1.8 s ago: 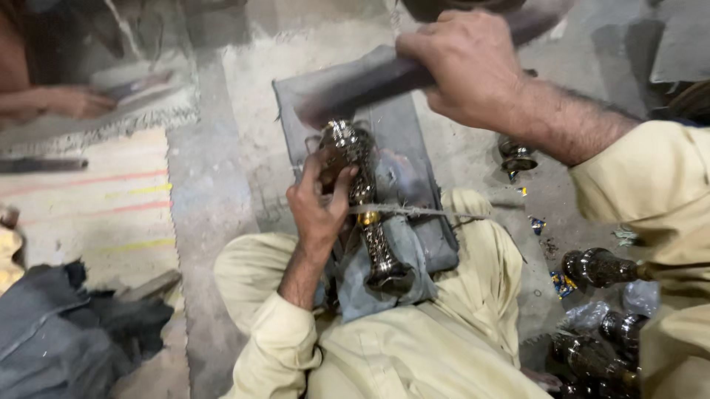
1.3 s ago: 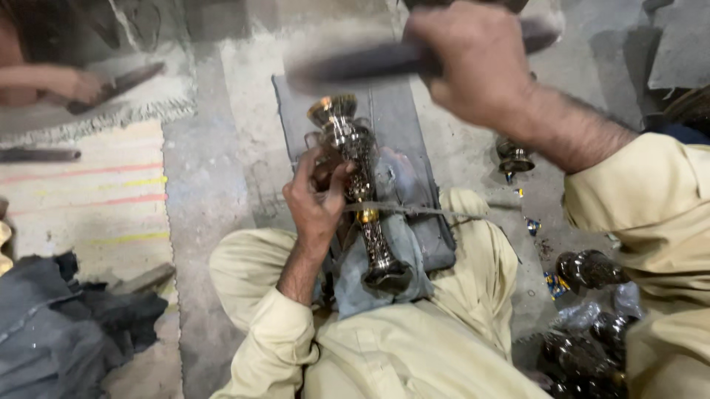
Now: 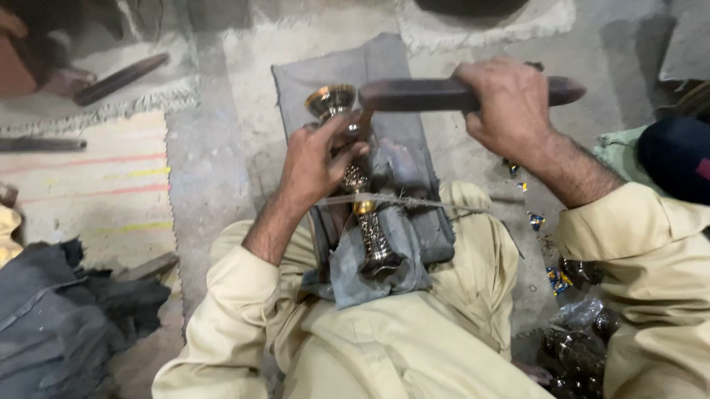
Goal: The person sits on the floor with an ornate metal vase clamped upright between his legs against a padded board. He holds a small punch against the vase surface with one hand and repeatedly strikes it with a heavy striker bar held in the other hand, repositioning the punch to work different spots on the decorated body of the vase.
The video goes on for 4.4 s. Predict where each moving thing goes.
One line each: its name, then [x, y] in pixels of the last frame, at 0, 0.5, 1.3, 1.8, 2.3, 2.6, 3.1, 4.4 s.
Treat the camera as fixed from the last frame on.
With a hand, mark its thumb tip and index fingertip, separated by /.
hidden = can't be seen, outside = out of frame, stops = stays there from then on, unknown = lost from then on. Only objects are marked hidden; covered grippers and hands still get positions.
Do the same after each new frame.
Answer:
long dark striker bar: [472, 94] [471, 95] [475, 64] [465, 101] [465, 97] [465, 77] [481, 60] [443, 99]
small brown punch: [362, 124] [360, 123] [360, 119] [361, 112] [363, 109] [362, 107] [359, 110] [347, 104]
left hand: [365, 145]/[359, 115] [362, 146]/[358, 112] [360, 139]/[358, 112] [361, 133]/[360, 106] [358, 130]/[354, 106] [356, 132]/[356, 104] [355, 133]/[355, 105] [351, 125]/[346, 93]
right hand: [474, 100]/[462, 75] [469, 104]/[467, 86] [472, 96]/[474, 72] [466, 119]/[461, 97] [467, 102]/[460, 86] [463, 101]/[462, 85] [451, 99]/[458, 85] [433, 135]/[438, 118]

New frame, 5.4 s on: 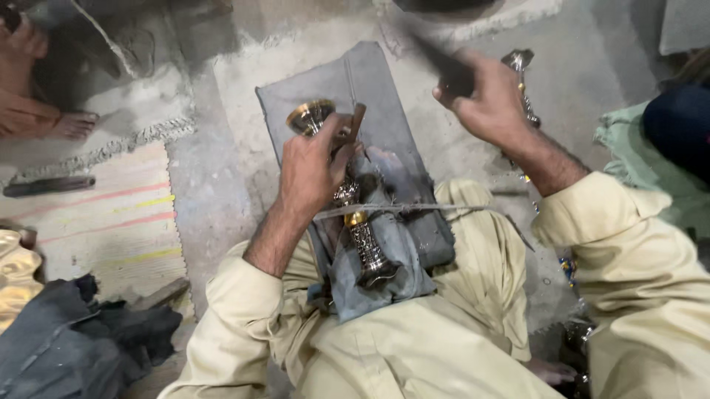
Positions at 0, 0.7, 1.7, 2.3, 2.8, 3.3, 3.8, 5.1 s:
long dark striker bar: [449, 69] [456, 62] [467, 101] [404, 282] [434, 236] [487, 115] [448, 118] [458, 132]
small brown punch: [355, 125] [359, 127] [350, 132] [311, 202] [321, 149] [349, 144] [352, 142] [350, 149]
left hand: [354, 145]/[348, 121] [358, 146]/[355, 122] [350, 146]/[347, 121] [324, 216]/[315, 196] [334, 168]/[331, 133] [348, 165]/[346, 137] [348, 163]/[345, 136] [344, 165]/[350, 145]
right hand: [444, 94]/[449, 78] [449, 101]/[452, 83] [471, 107]/[457, 92] [400, 277]/[402, 267] [416, 269]/[421, 257] [458, 152]/[466, 140] [454, 126]/[451, 104] [466, 140]/[464, 117]

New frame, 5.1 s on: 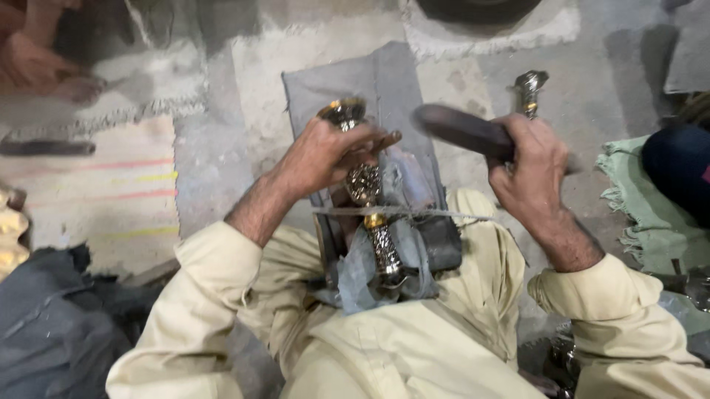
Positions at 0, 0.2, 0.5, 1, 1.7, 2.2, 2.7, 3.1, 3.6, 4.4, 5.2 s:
long dark striker bar: [491, 140] [494, 148] [498, 127] [472, 202] [449, 232] [477, 124] [476, 75] [486, 65] [481, 61] [452, 82] [447, 111]
small brown punch: [382, 144] [378, 140] [388, 138] [321, 136] [337, 149] [349, 153] [350, 148] [351, 147] [349, 145] [334, 158] [318, 173]
left hand: [373, 160]/[383, 140] [371, 156]/[383, 135] [378, 159]/[384, 132] [337, 156]/[327, 125] [352, 153]/[336, 135] [369, 149]/[351, 131] [366, 147]/[349, 134] [365, 146]/[345, 125] [365, 147]/[348, 130] [347, 158]/[331, 143] [332, 170]/[319, 162]
right hand: [498, 149]/[500, 126] [499, 153]/[496, 130] [503, 139]/[504, 113] [453, 257]/[457, 237] [429, 260]/[428, 243] [476, 126]/[476, 114] [463, 71]/[463, 69] [468, 67]/[466, 58] [472, 61]/[468, 54] [442, 83]/[439, 79] [428, 109]/[424, 110]

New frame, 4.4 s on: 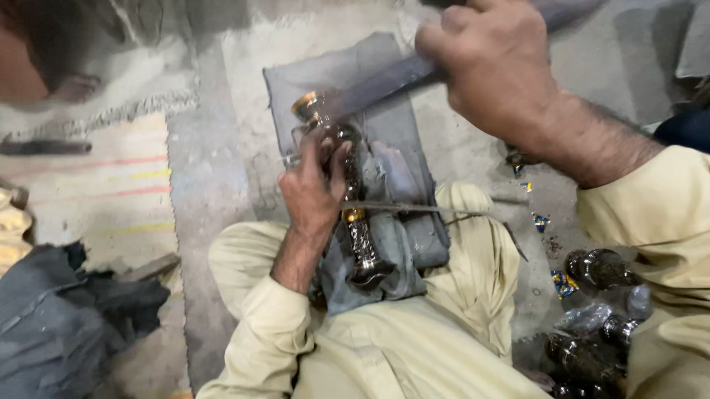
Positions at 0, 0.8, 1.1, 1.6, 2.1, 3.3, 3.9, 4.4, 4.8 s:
long dark striker bar: [457, 55] [452, 91] [401, 212] [405, 298] [441, 274] [430, 140] [440, 89] [466, 84] [456, 82]
small brown punch: [326, 146] [308, 162] [268, 197] [360, 233] [315, 197] [330, 166] [328, 156] [331, 153] [335, 148]
left hand: [340, 146]/[322, 129] [324, 160]/[309, 151] [287, 191]/[271, 185] [380, 242]/[365, 228] [332, 207]/[320, 183] [348, 170]/[333, 145] [345, 166]/[328, 140] [342, 163]/[332, 134] [348, 164]/[336, 135]
right hand: [445, 57]/[441, 52] [430, 89]/[425, 90] [397, 224]/[391, 199] [410, 294]/[407, 279] [425, 300]/[427, 273] [432, 157]/[434, 140] [454, 99]/[439, 82] [456, 90]/[449, 75] [459, 90]/[453, 60]

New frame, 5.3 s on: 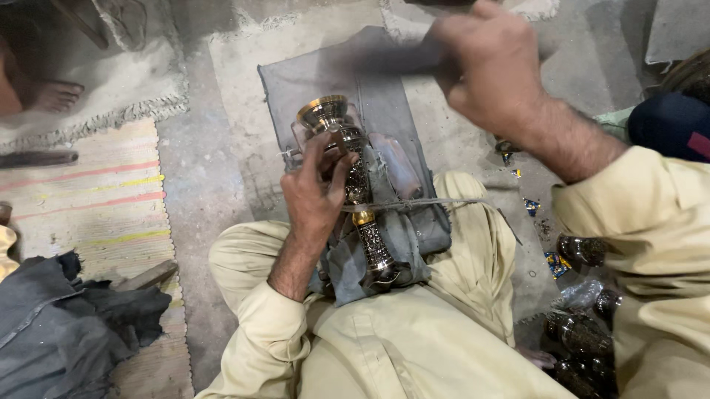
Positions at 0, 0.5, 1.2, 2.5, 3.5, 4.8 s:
long dark striker bar: [438, 58] [454, 64] [457, 66] [443, 64] [435, 63] [475, 213]
small brown punch: [334, 147] [329, 142] [331, 142] [329, 151] [330, 149] [305, 173]
left hand: [348, 155]/[332, 132] [344, 155]/[329, 126] [347, 154]/[335, 131] [343, 158]/[329, 132] [346, 159]/[331, 132] [323, 182]/[308, 153]
right hand: [439, 59]/[439, 45] [449, 67]/[436, 56] [453, 74]/[440, 59] [435, 79]/[421, 54] [436, 79]/[431, 55] [452, 197]/[455, 207]

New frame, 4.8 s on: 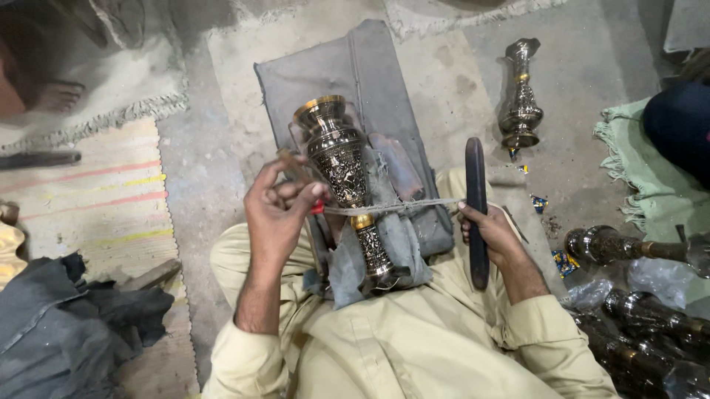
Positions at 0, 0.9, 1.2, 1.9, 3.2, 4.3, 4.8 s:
long dark striker bar: [477, 213] [462, 128] [467, 131] [477, 135] [514, 105] [488, 144] [452, 140]
small brown punch: [300, 177] [386, 135] [384, 135] [390, 137] [401, 143] [320, 147] [349, 169]
left hand: [317, 186]/[302, 157] [380, 162]/[377, 133] [379, 163]/[377, 132] [380, 165]/[384, 132] [390, 166]/[400, 132] [334, 162]/[321, 136] [362, 176]/[348, 151]
right hand: [453, 197]/[456, 207] [458, 140]/[466, 120] [468, 142]/[470, 120] [475, 143]/[480, 124] [482, 148]/[496, 137] [474, 171]/[462, 157] [451, 152]/[454, 135]

